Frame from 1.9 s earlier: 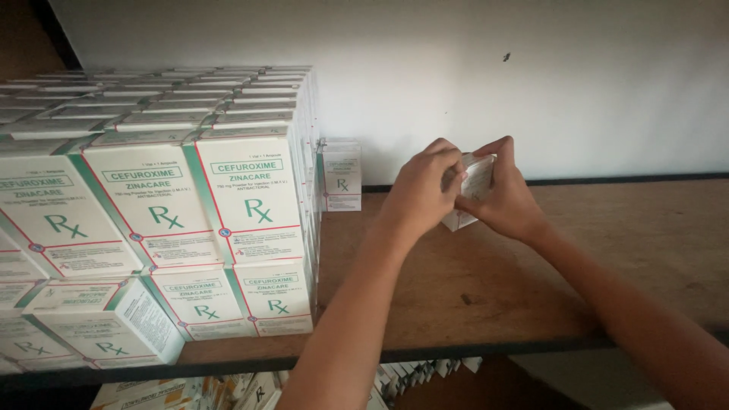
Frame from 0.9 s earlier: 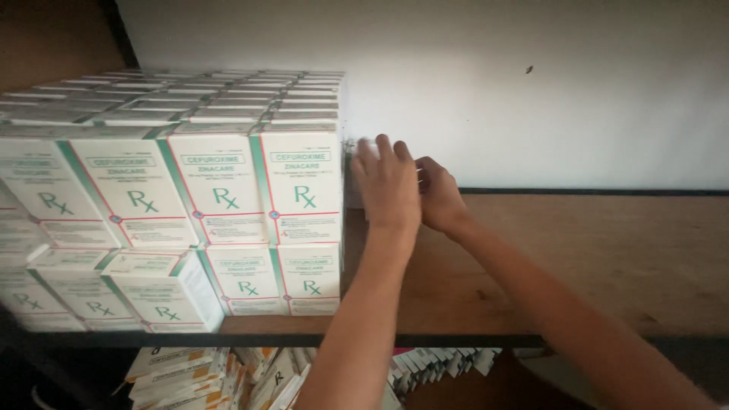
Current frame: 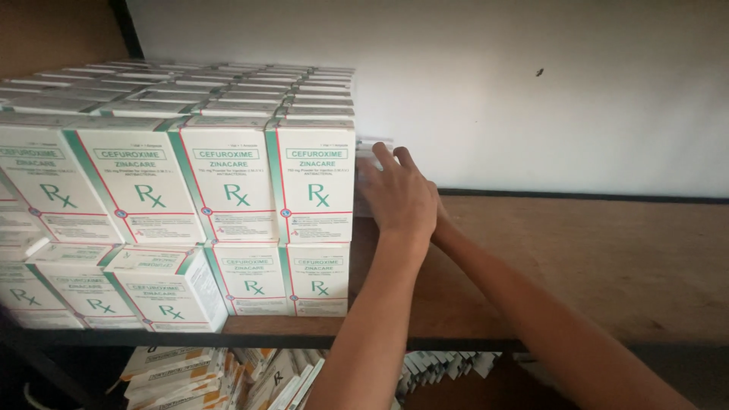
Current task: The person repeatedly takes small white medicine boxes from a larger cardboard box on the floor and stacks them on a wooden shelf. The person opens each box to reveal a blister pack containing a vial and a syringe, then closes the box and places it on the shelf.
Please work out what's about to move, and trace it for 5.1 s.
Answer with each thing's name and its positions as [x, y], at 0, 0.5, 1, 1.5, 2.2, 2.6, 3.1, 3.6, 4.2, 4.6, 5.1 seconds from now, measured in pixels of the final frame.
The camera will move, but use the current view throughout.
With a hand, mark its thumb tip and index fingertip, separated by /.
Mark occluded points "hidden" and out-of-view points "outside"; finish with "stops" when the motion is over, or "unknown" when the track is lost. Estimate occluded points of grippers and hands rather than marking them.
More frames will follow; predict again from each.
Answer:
white and green medicine box: hidden hidden hidden hidden outside outside outside outside outside [654, 229] [500, 179]
left hand: [425, 183]/[391, 155] [415, 195]/[389, 152] [533, 184]/[510, 136] outside outside outside outside outside outside [630, 187]/[616, 180] [474, 155]/[470, 155]
right hand: [399, 212]/[372, 179] [443, 207]/[432, 196] outside/[712, 402] outside outside outside outside outside outside [648, 269]/[653, 210] [471, 210]/[500, 151]

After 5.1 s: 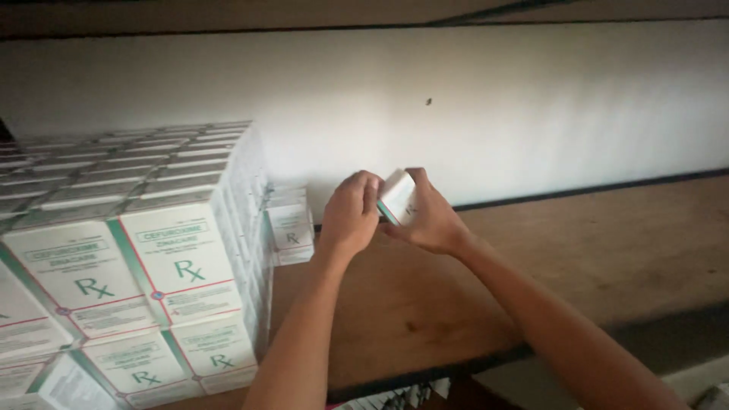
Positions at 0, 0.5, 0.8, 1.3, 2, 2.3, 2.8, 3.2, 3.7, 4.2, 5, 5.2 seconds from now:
white and green medicine box: [399, 199] [397, 211] [392, 214] [392, 211] [390, 219] [392, 210] [393, 213] [398, 204] [401, 199] [402, 199] [410, 200] [405, 207]
left hand: [377, 181]/[376, 181] [379, 197]/[387, 180] [369, 200]/[392, 185] [380, 196]/[386, 193] [386, 209]/[389, 191] [389, 206]/[390, 195] [386, 213]/[385, 192] [375, 211]/[382, 187] [385, 190]/[385, 187] [399, 207]/[396, 203] [372, 186]/[365, 192] [352, 181]/[348, 187]
right hand: [386, 229]/[402, 173] [391, 222]/[397, 196] [383, 233]/[401, 192] [381, 229]/[402, 181] [403, 240]/[397, 210] [405, 232]/[404, 193] [412, 227]/[405, 196] [411, 229]/[412, 187] [412, 222]/[422, 180] [415, 215]/[421, 181] [413, 230]/[428, 186] [400, 241]/[423, 197]

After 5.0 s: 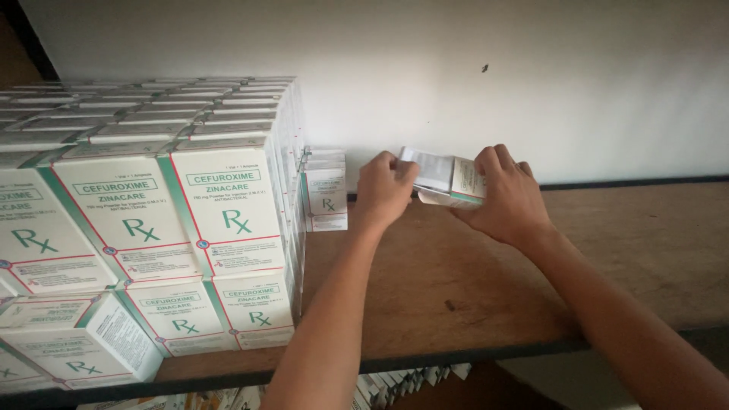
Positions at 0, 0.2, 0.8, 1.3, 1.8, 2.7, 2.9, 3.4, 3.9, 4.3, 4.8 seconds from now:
white and green medicine box: [465, 183] [459, 191] [461, 226] stops
white plastic tray with vial and ampoule: [426, 173] [411, 174] [432, 183] [467, 154] [461, 158] [458, 158] [457, 158] [445, 160] [444, 165] [409, 139] [408, 135]
folded paper leaflet: [429, 166] [416, 167] [423, 172] [418, 208] [426, 230] [426, 230] [426, 230] [426, 230] [426, 230] [426, 230] [441, 200]
left hand: [417, 165]/[407, 171] [397, 157]/[390, 165] [403, 163]/[398, 168] [407, 180]/[401, 204] [445, 189]/[442, 176] [446, 188]/[440, 183] [446, 187]/[438, 183] [446, 178]/[432, 169] [451, 178]/[433, 176] [423, 145]/[401, 137] [405, 134]/[394, 132]
right hand: [457, 217]/[480, 170] [443, 227]/[473, 182] [433, 216]/[446, 173] [459, 171]/[471, 159] [468, 170]/[465, 163] [453, 184]/[461, 159] [455, 182]/[458, 159] [449, 185]/[454, 160] [444, 189]/[451, 164] [452, 229]/[422, 189] [456, 193]/[453, 186]

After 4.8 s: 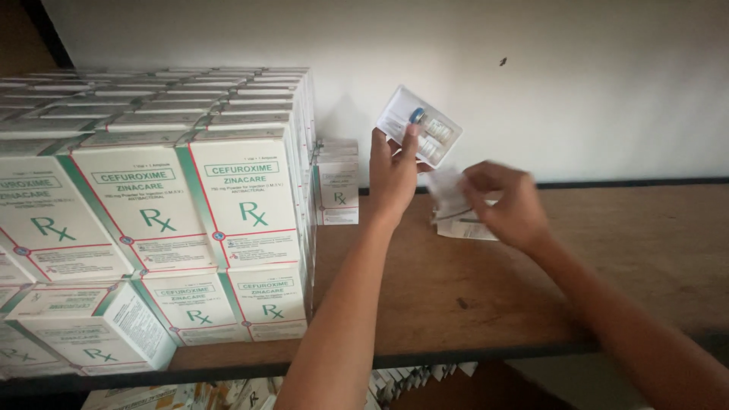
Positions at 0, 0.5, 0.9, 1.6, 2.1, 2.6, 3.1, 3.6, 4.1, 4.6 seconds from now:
white and green medicine box: [470, 225] [470, 225] [470, 225] [470, 225] [467, 207] [463, 214] [466, 210] [468, 205] [484, 189] [495, 180]
white plastic tray with vial and ampoule: [419, 128] [432, 139] [435, 158] [435, 154] [422, 190] [426, 196] [429, 194] [434, 194] [460, 173] hidden
folded paper leaflet: [451, 194] [467, 163] [457, 150] [446, 159] [427, 186] [432, 193] [436, 193] [441, 193] [466, 174] hidden
left hand: [416, 126]/[405, 124] [432, 138]/[416, 147] [431, 147]/[429, 153] [445, 153]/[427, 134] [413, 184]/[397, 161] [418, 185]/[409, 168] [421, 183]/[414, 171] [428, 188]/[415, 180] [461, 162]/[443, 140] [486, 160]/[493, 159]
right hand: [466, 187]/[464, 180] [489, 165]/[500, 160] [490, 172]/[491, 163] [464, 176]/[478, 148] [445, 232]/[451, 203] [450, 209]/[454, 198] [454, 224]/[455, 192] [452, 230]/[456, 186] [462, 210]/[476, 160] [468, 185]/[503, 142]

